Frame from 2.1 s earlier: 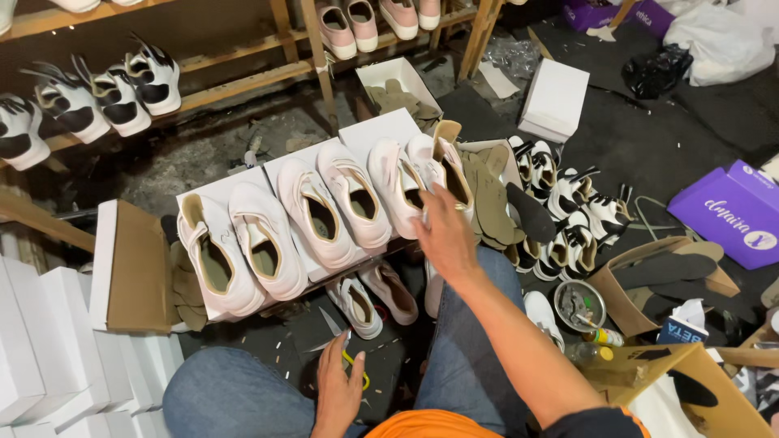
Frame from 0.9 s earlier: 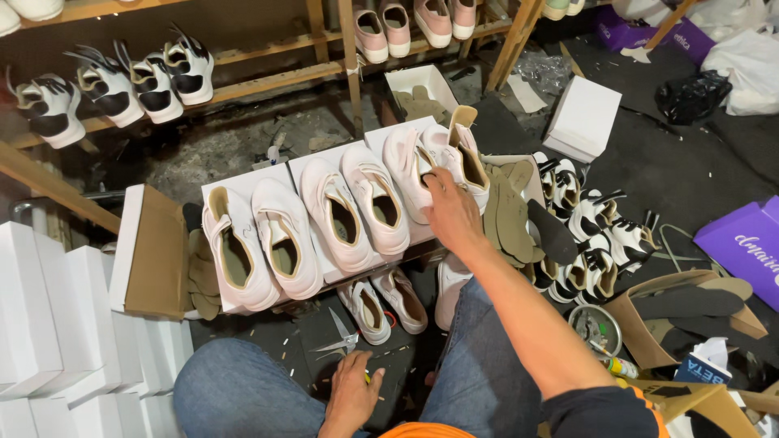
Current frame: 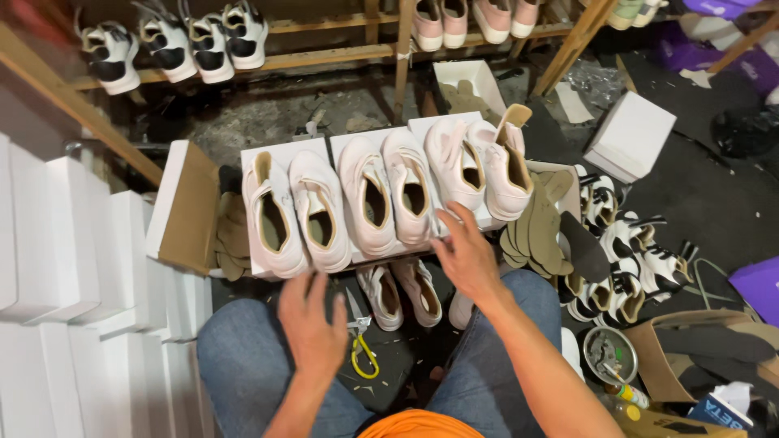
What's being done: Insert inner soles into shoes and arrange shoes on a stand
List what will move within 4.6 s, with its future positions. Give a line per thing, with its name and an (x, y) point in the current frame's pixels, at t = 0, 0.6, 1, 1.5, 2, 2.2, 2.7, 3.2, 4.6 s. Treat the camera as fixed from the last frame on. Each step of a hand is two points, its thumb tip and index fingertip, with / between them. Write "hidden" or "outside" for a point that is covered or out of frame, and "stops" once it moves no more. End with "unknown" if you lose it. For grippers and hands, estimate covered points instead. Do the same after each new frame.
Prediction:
white strap sneaker with raised tongue: (273, 219) (262, 202) (260, 197) (263, 197) (263, 197) (263, 195) (267, 203) stops
white strap sneaker: (320, 212) (311, 200) stops
left hand: (337, 294)/(322, 273) (325, 255)/(311, 240) (321, 246)/(307, 231) (320, 255)/(310, 237) (322, 255)/(310, 237) (321, 256)/(310, 230) (310, 251)/(302, 214) (296, 287)/(255, 254) (259, 254)/(248, 240)
right hand: (433, 242)/(436, 214) (474, 293)/(475, 284) (466, 298)/(467, 289) (381, 240)/(381, 213) (398, 230)/(389, 192) (456, 204)/(466, 176) (491, 188)/(500, 169) (492, 201)/(503, 182) (517, 221)/(509, 215)

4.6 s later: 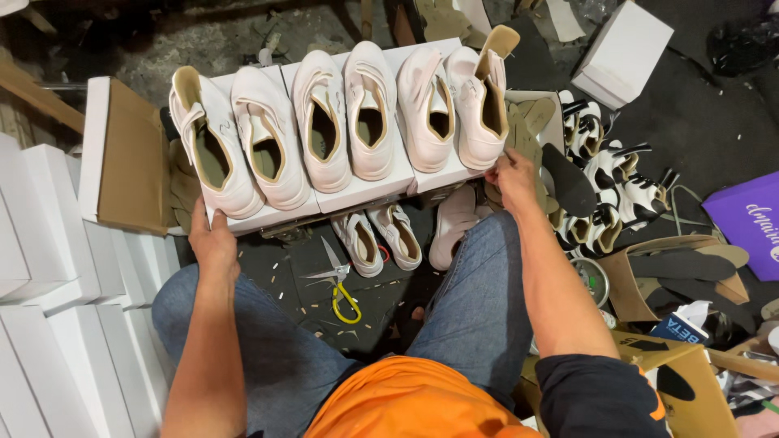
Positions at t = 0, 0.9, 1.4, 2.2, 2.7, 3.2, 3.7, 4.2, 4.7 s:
white sneaker with black ridged sole: (358, 243) (358, 243) (358, 243) (354, 247) (390, 293) (404, 283) (395, 286) (389, 285) (470, 294)
left hand: (216, 206)/(201, 192) (287, 305)/(256, 291) (350, 327)/(337, 326) (343, 326)/(335, 322) (330, 280)/(323, 263) (333, 265)/(335, 244) (320, 266)/(320, 246) (316, 268)/(316, 249) (276, 262)/(272, 244)
right hand: (499, 157)/(492, 150) (452, 250)/(461, 228) (398, 315)/(392, 295) (368, 274)/(369, 265) (444, 273)/(441, 274) (469, 260)/(462, 262) (462, 263)/(455, 265) (454, 265)/(446, 271) (488, 339)/(506, 351)

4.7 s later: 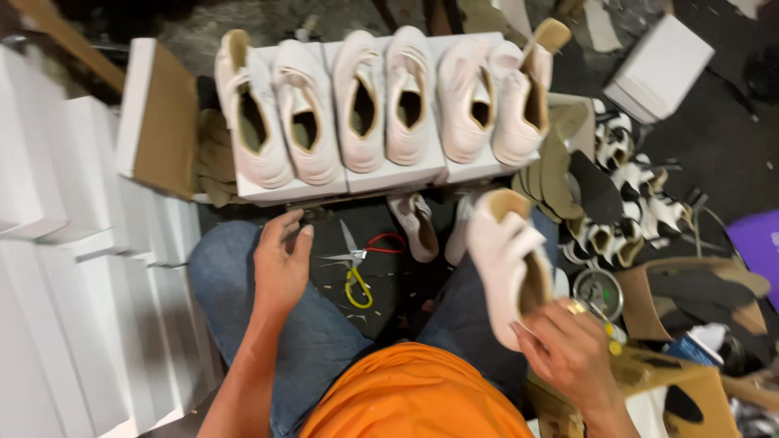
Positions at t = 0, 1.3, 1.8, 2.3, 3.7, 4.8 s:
white sneaker with black ridged sole: (509, 268) hidden hidden (524, 234) (533, 242) (545, 240)
olive insole with logo: hidden hidden hidden (142, 153) (215, 172) (180, 189)
olive insole: hidden hidden hidden hidden (218, 204) (184, 157)
left hand: (306, 229)/(302, 212) (243, 193)/(231, 166) (214, 177)/(214, 164) (115, 178)/(132, 194) (199, 215)/(192, 197) (188, 210)/(169, 211)

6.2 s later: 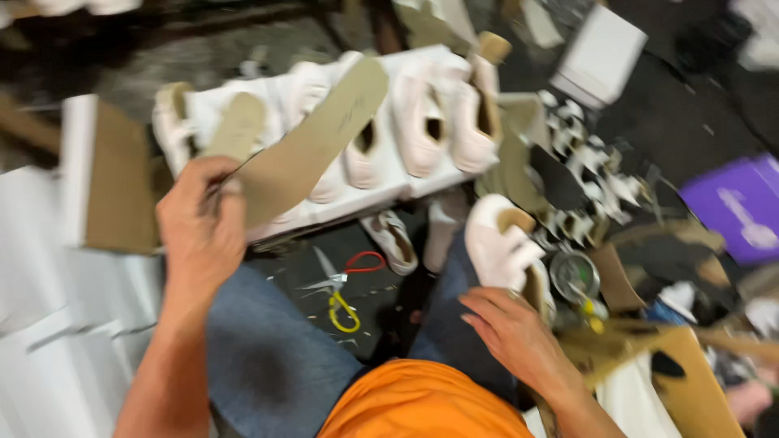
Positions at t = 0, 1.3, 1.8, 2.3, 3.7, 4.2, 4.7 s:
white sneaker with black ridged sole: (509, 258) (520, 235) (522, 235) (523, 235) hidden hidden (509, 246)
olive insole with logo: (304, 146) (232, 170) stops
olive insole: (236, 131) (87, 184) (137, 175) stops
olive insole: hidden hidden hidden hidden hidden (194, 264) (160, 291)
left hand: (228, 190)/(239, 175) (53, 211)/(39, 204) (195, 246)/(173, 211) (178, 242)/(166, 223) (179, 242)/(181, 244) (155, 302)/(153, 295) (31, 370)/(15, 342)
right hand: (467, 317)/(460, 299) (496, 294)/(491, 277) unknown

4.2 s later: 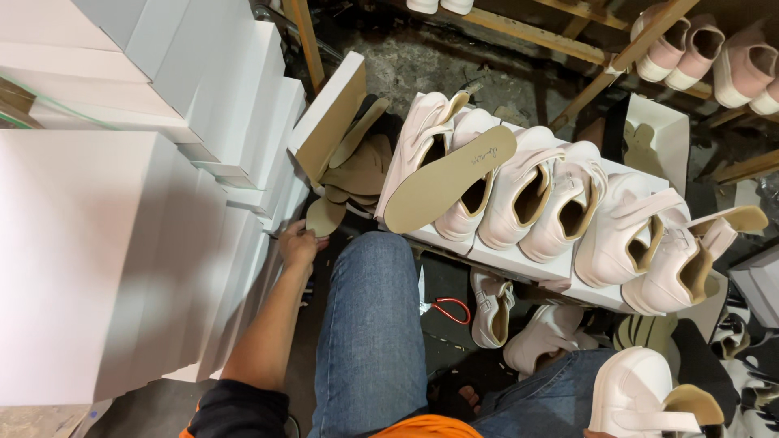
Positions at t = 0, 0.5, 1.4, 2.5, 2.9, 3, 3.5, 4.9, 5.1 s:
white sneaker with black ridged sole: hidden (648, 424) outside outside outside outside outside (642, 437) (639, 436)
olive insole with logo: (449, 179) (449, 179) (582, 400) outside outside outside outside hidden hidden
olive insole: (325, 214) (309, 221) (433, 340) stops
left hand: (312, 230)/(312, 223) (275, 235)/(285, 210) (608, 357)/(636, 350) outside outside outside outside outside outside

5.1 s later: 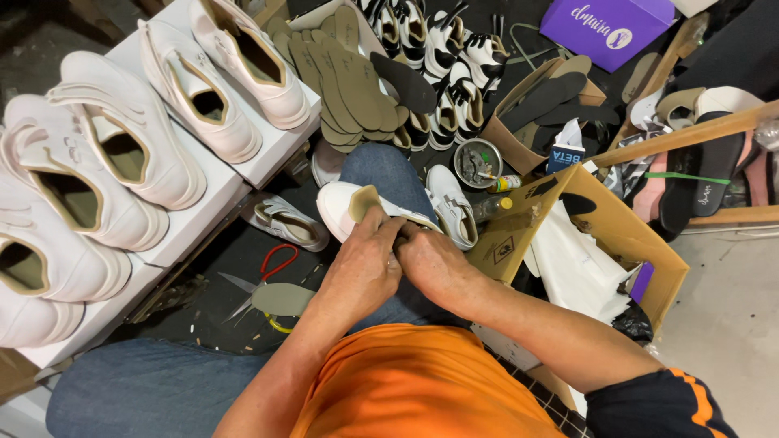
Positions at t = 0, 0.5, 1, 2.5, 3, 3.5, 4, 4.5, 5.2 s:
white sneaker with black ridged sole: (369, 218) (368, 217) (381, 232) (367, 231) (372, 229) (369, 235) (376, 230) (372, 234) (377, 226)
left hand: (389, 257)/(405, 222) (389, 257)/(399, 221) (398, 259)/(389, 245) (414, 256)/(415, 256) (418, 247)/(425, 248) (419, 310)/(424, 288) (425, 273)/(421, 278) (426, 296)/(428, 290) (434, 267)/(441, 256)
right hand: (402, 248)/(403, 257) (408, 249)/(404, 239) (437, 244)/(432, 233) (429, 240)/(426, 238) (434, 237)/(436, 235) (422, 238)/(426, 240) (426, 234)/(432, 236) (424, 234)/(431, 238) (425, 227)/(435, 228)

